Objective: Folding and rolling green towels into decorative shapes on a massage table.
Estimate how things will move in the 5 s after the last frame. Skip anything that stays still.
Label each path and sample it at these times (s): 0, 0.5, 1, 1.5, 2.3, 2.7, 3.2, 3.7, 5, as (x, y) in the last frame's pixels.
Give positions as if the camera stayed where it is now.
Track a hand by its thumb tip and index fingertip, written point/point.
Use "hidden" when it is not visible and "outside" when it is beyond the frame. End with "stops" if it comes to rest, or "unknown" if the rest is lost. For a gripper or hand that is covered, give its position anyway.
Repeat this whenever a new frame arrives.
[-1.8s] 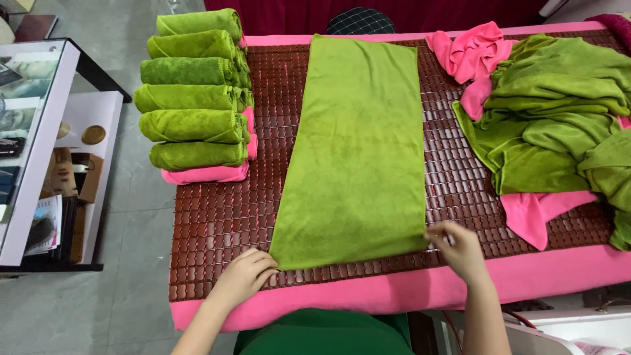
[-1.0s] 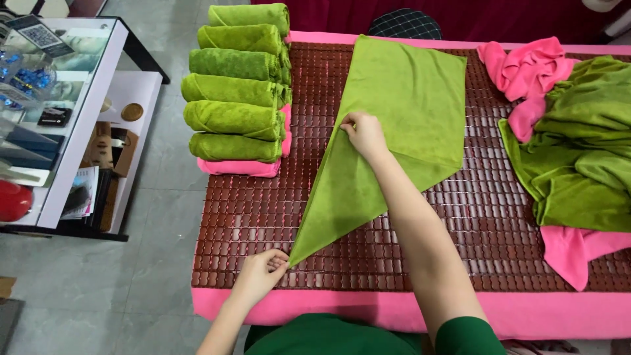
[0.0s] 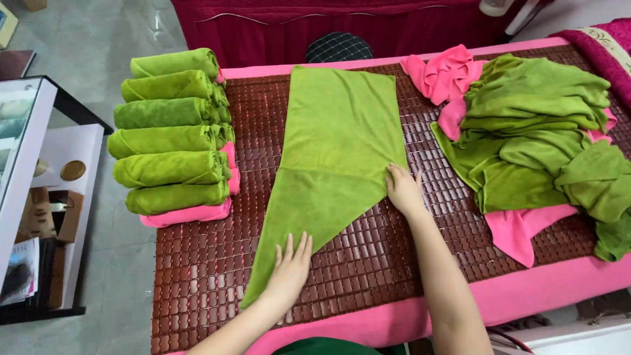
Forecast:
green towel: (330, 168) (331, 222) (327, 219) (338, 217) (313, 211) (312, 208) (305, 208) (333, 229) (338, 226)
left hand: (289, 273)/(311, 238) (207, 319)/(253, 303) (383, 301)/(381, 286) (381, 287)/(387, 282) (283, 212)/(287, 197) (277, 215)/(281, 200) (313, 243)/(295, 216) (318, 265)/(315, 230) (324, 239)/(320, 215)
right hand: (387, 177)/(387, 168) (383, 271)/(387, 269) (434, 168)/(443, 160) (458, 175)/(449, 168) (368, 103)/(369, 96) (359, 103)/(361, 97) (396, 141)/(404, 132) (467, 213)/(474, 199) (407, 203)/(417, 186)

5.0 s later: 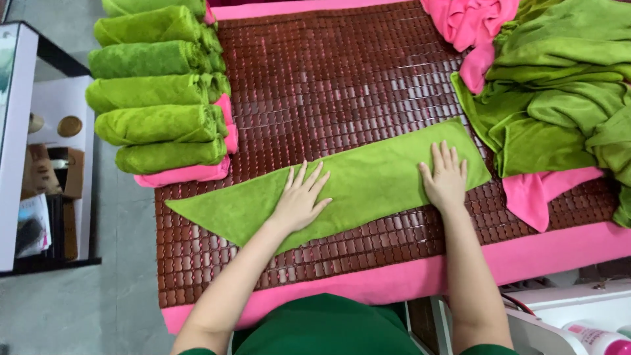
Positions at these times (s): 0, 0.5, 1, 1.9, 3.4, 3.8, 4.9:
left hand: (330, 199)/(326, 174) (188, 223)/(185, 205) (311, 246)/(316, 216) (324, 203)/(321, 177) (271, 251)/(290, 233) (263, 246)/(285, 233) (202, 232)/(201, 220)
right hand: (420, 162)/(431, 143) (465, 166)/(472, 150) (349, 194)/(349, 171) (329, 189)/(322, 168) (488, 189)/(472, 162) (487, 186)/(482, 178) (487, 188)/(492, 164)

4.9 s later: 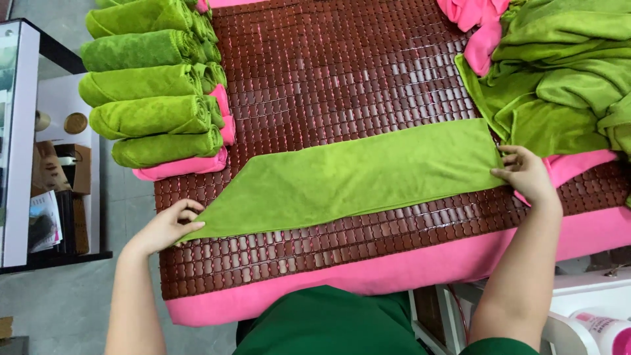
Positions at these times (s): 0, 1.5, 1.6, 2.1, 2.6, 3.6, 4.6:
left hand: (203, 224)/(203, 213) (287, 237)/(297, 229) (287, 240)/(297, 232) (313, 177)/(305, 154) (314, 177)/(305, 155) (325, 186)/(325, 165) (200, 244)/(191, 253)
right hand: (494, 174)/(498, 149) (476, 202)/(470, 199) (470, 208)/(465, 205) (368, 165)/(370, 144) (434, 140)/(453, 119) (355, 175)/(355, 150) (486, 164)/(503, 155)

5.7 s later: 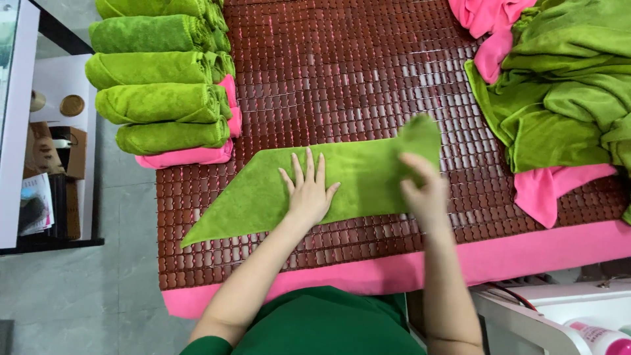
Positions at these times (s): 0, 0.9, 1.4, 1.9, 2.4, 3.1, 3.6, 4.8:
green towel: (330, 182) (324, 183) (376, 149) (371, 149) stops
left hand: (338, 183)/(321, 156) (329, 181)/(302, 163) (402, 141)/(387, 125) (394, 110)/(393, 91) (379, 108)/(383, 81) (341, 170)/(338, 165) (339, 170)/(332, 162) (322, 223)/(328, 191)
right hand: (406, 183)/(401, 158) (430, 179)/(426, 169) (438, 200)/(443, 185) (361, 247)/(360, 233) (359, 262)/(354, 243) (395, 201)/(401, 191) (401, 178)/(411, 172) (384, 244)/(383, 232)

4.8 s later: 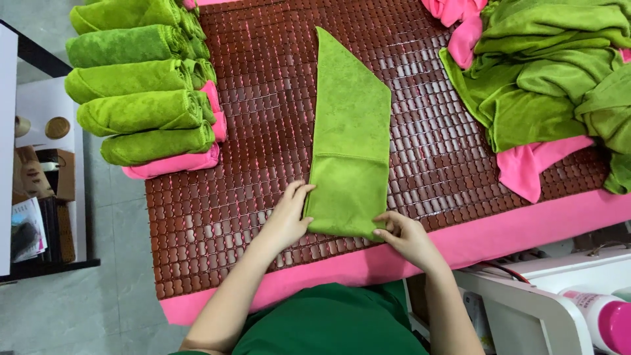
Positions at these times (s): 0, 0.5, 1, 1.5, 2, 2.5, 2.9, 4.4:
left hand: (313, 218)/(316, 186) (365, 200)/(362, 173) (348, 193)/(353, 163) (349, 160)/(350, 133) (349, 162)/(350, 133) (347, 170)/(351, 145) (332, 240)/(334, 224) (331, 202)/(334, 200)
right hand: (376, 233)/(374, 222) (379, 169)/(384, 164) (353, 188)/(364, 164) (355, 142)/(354, 124) (321, 71)/(328, 54) (357, 148)/(349, 134) (362, 234)/(356, 226) (368, 213)/(364, 207)

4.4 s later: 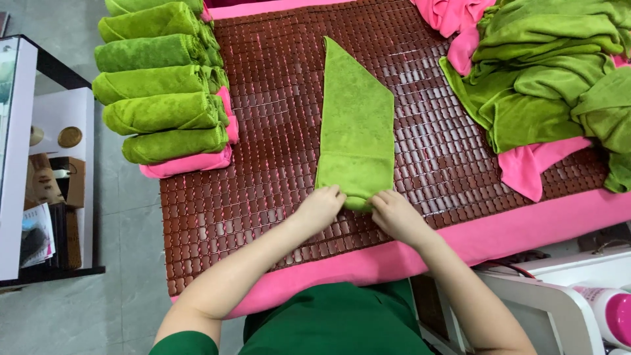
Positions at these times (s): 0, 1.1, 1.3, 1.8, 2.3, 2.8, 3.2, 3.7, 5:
green towel: (357, 138) (357, 132) (357, 131) (357, 127) (356, 125) (357, 122) (356, 118) (357, 116) (359, 129)
left hand: (339, 202)/(341, 201) (343, 188)/(343, 190) (345, 183)/(343, 183) (346, 170)/(344, 169) (347, 182)/(349, 174) (352, 173)/(350, 160) (355, 158)/(349, 154) (350, 168)/(357, 156) (355, 172)/(360, 157)
right hand: (375, 212)/(370, 206) (381, 201)/(374, 191) (382, 197)/(373, 185) (381, 174)/(379, 172) (380, 188)/(376, 177) (383, 169)/(381, 159) (381, 166)/(379, 163) (381, 164)/(380, 152) (377, 180)/(381, 161)

